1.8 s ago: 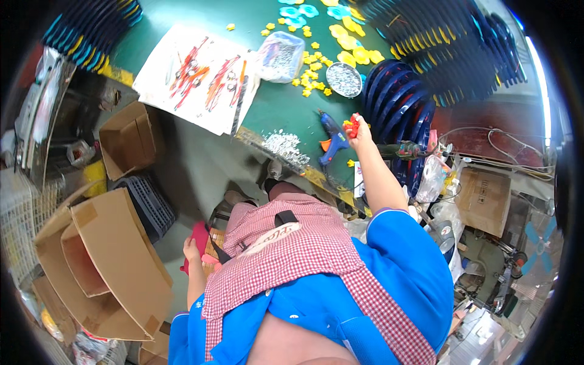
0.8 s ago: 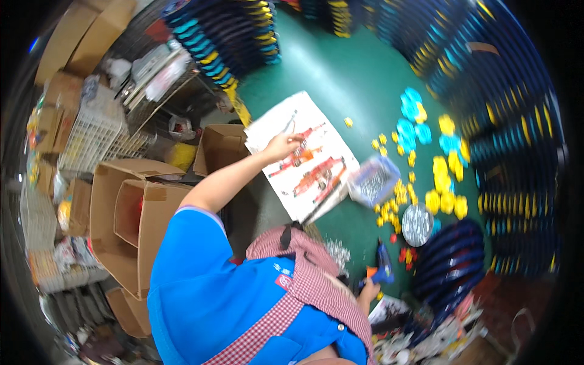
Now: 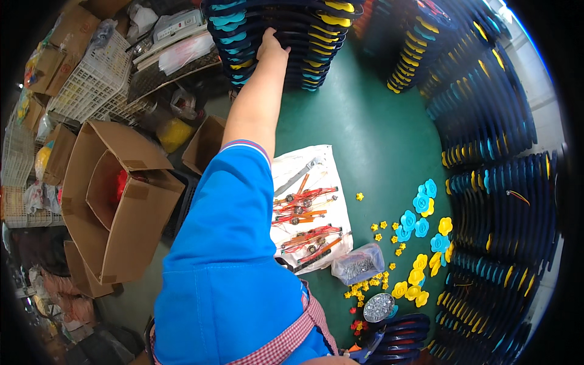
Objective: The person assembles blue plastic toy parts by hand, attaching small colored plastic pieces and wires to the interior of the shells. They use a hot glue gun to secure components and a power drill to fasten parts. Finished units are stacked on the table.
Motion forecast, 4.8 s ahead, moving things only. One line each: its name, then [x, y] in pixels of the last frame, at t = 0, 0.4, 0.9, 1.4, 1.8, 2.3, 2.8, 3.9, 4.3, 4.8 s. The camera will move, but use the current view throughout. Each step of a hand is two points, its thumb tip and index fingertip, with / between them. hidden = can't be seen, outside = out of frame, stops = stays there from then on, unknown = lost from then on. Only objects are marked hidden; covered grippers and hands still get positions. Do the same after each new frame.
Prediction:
blue hot glue gun: [352, 342] [362, 351] outside outside outside outside outside outside outside outside
blue wired toy shell: hidden hidden [368, 272] [342, 324] [332, 327] [330, 345] [335, 347] [306, 186] [306, 172] [306, 172]
blue wired toy shell: hidden hidden hidden hidden hidden hidden hidden [341, 213] [341, 213] [353, 233]
left hand: [273, 28]/[271, 39] [278, 7]/[279, 7] [325, 266]/[333, 256] [308, 319]/[315, 312] [287, 326]/[295, 316] [316, 309]/[331, 298] [318, 311]/[331, 304] [266, 190]/[272, 177] [256, 146]/[245, 134] [315, 244]/[329, 245]
right hand: [345, 354]/[346, 353] [344, 348]/[346, 348] outside outside outside outside outside outside outside outside

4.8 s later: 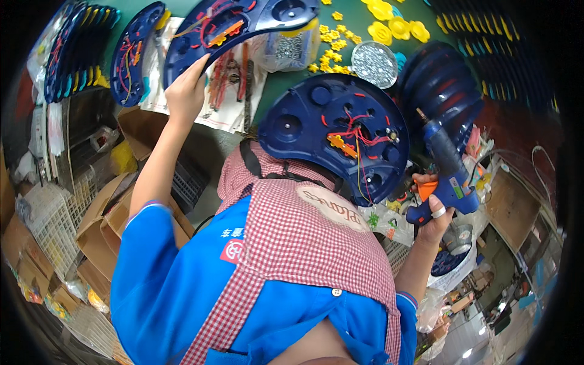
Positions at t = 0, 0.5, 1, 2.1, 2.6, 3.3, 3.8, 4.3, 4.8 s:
blue hot glue gun: [449, 173] [444, 181] [420, 156] [400, 144] [418, 158] [419, 172] [407, 172] [380, 170] [370, 166]
blue wired toy shell: [228, 26] [349, 141] [341, 137] [186, 82] stops
blue wired toy shell: [339, 130] [339, 130] [339, 130] [339, 130] [341, 129] outside stops
left hand: [205, 73]/[213, 58] [301, 156]/[315, 148] [280, 103]/[290, 85] [171, 135]/[160, 133] [272, 117]/[273, 95] [172, 15]/[159, 17] [341, 200]/[356, 177] [370, 198]/[374, 180] [366, 187]/[363, 166]
right hand: [433, 198]/[437, 170] [428, 204]/[430, 174] [406, 176]/[413, 157] [388, 166]/[394, 146] [404, 178]/[410, 163] [402, 189]/[402, 170] [400, 202]/[415, 171] [464, 223]/[464, 218] [484, 205]/[483, 201]

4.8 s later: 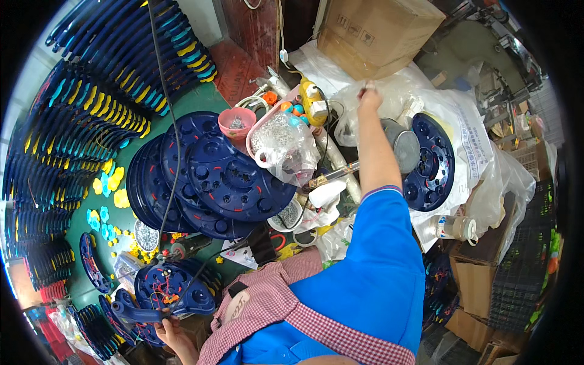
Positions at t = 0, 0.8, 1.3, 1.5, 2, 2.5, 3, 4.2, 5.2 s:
blue hot glue gun: [146, 313] [144, 308] [142, 306] [141, 305] [163, 300] [155, 303] [143, 294] [140, 286] [167, 278]
long translucent glue stick: hidden hidden hidden hidden [209, 248] [164, 303] [148, 337] [136, 335] [153, 274]
left hand: [163, 318]/[156, 310] [152, 313]/[144, 305] [146, 307]/[140, 301] [153, 310]/[147, 303] [208, 321]/[200, 308] [191, 335]/[185, 318] [170, 334]/[168, 323] [168, 330]/[161, 318] [153, 302]/[148, 295]
right hand: [367, 81]/[362, 83] [379, 98]/[381, 100] [390, 94]/[390, 96] [379, 84]/[376, 83] [181, 273]/[179, 267] [150, 306]/[147, 298] [135, 311]/[135, 304] [122, 315]/[129, 296] [170, 291]/[171, 274]

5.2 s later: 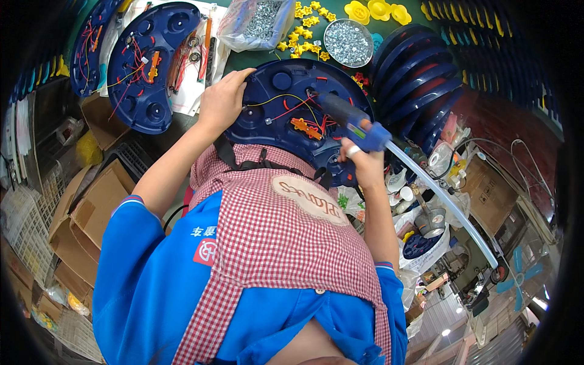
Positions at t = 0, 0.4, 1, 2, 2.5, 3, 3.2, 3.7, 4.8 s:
blue hot glue gun: [356, 125] [376, 146] [403, 149] [362, 125] [393, 152] [360, 129] [335, 115] [356, 125] [350, 116]
long translucent glue stick: [447, 196] [452, 216] [442, 219] [443, 195] [439, 217] [427, 188] [414, 172] [430, 187] [420, 169]
blue wired toy shell: [297, 109] [298, 112] outside hidden hidden hidden hidden hidden hidden
blue wired toy shell: hidden hidden [301, 107] [298, 108] [306, 68] [346, 9] outside stops
blue wired toy shell: hidden hidden hidden hidden [298, 128] [298, 128] [290, 101] [290, 107] [84, 40]
left hand: [244, 84]/[253, 69] [244, 83]/[252, 68] outside [235, 98]/[243, 77] [241, 31]/[245, 18] outside [253, 74]/[257, 58] [237, 94]/[242, 77] [124, 60]/[120, 54]
right hand: [347, 140]/[355, 124] [362, 158]/[368, 144] [393, 163]/[383, 152] [351, 138]/[360, 124] [379, 164]/[376, 149] [345, 139]/[346, 129] [324, 126]/[330, 116] [345, 135]/[351, 126] [336, 128]/[340, 119]

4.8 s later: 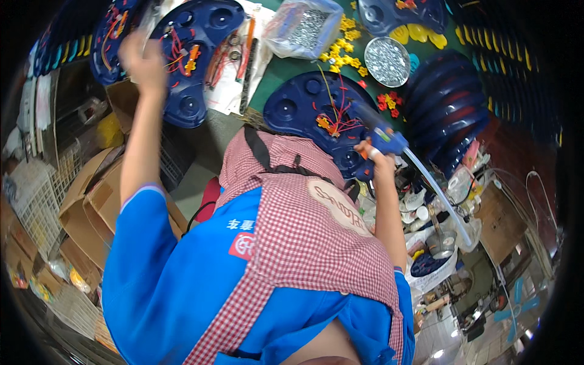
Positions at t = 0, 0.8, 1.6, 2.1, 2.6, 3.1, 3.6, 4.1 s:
blue hot glue gun: [381, 135] [379, 144] [407, 130] [427, 139] [425, 137] [428, 124] [458, 234] [443, 232]
long translucent glue stick: [440, 194] [442, 197] [446, 193] [442, 198] [445, 197] [448, 197] [432, 288] [435, 287]
blue wired toy shell: [324, 114] [323, 115] [179, 49] [174, 54] stops
blue wired toy shell: hidden hidden hidden hidden [72, 15] hidden [357, 98] [354, 117]
left hand: [160, 47]/[157, 41] [275, 92]/[277, 81] [161, 109]/[148, 108] [87, 29]/[91, 26] [91, 25]/[94, 21] unknown
right hand: [367, 145]/[371, 136] [368, 150]/[377, 142] [399, 148]/[392, 130] [417, 145]/[409, 135] [412, 147]/[408, 141] [417, 138]/[416, 123] [443, 237]/[449, 215] [427, 239]/[432, 223]

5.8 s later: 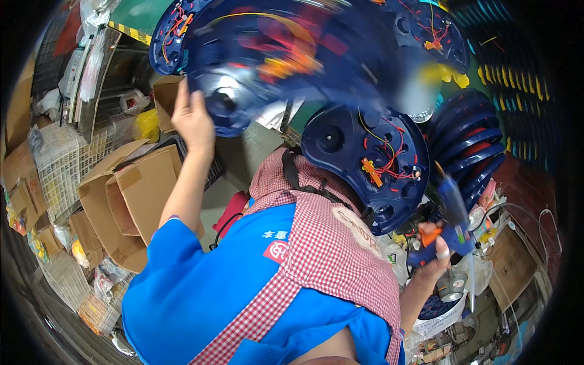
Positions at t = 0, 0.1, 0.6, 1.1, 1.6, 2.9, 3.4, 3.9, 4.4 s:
blue hot glue gun: [454, 222] [441, 203] [425, 183] [428, 214] [415, 207] [411, 179] [414, 203] [440, 206] [400, 171]
long translucent glue stick: [472, 278] [475, 270] [484, 257] [475, 276] [442, 294] [463, 256] [453, 277] [451, 279] [450, 236]
blue wired toy shell: [278, 59] [233, 56] [239, 63] stops
blue wired toy shell: [372, 160] [372, 160] [372, 160] [372, 160] [370, 153] outside stops
blue wired toy shell: hidden hidden hidden hidden hidden [365, 146] [370, 148] outside hidden
left hand: [219, 93]/[216, 76] [194, 110]/[188, 100] [336, 332]/[355, 341] [357, 346]/[368, 352] [326, 118]/[333, 102] [319, 120]/[326, 104] [325, 115]/[331, 101] outside [331, 103]/[339, 88]
right hand: [440, 241]/[439, 220] [427, 218]/[430, 202] [410, 197]/[423, 182] [413, 221]/[422, 208] [404, 219]/[414, 211] [398, 190]/[410, 181] [404, 211]/[414, 205] [424, 213]/[432, 203] [386, 180]/[394, 172]

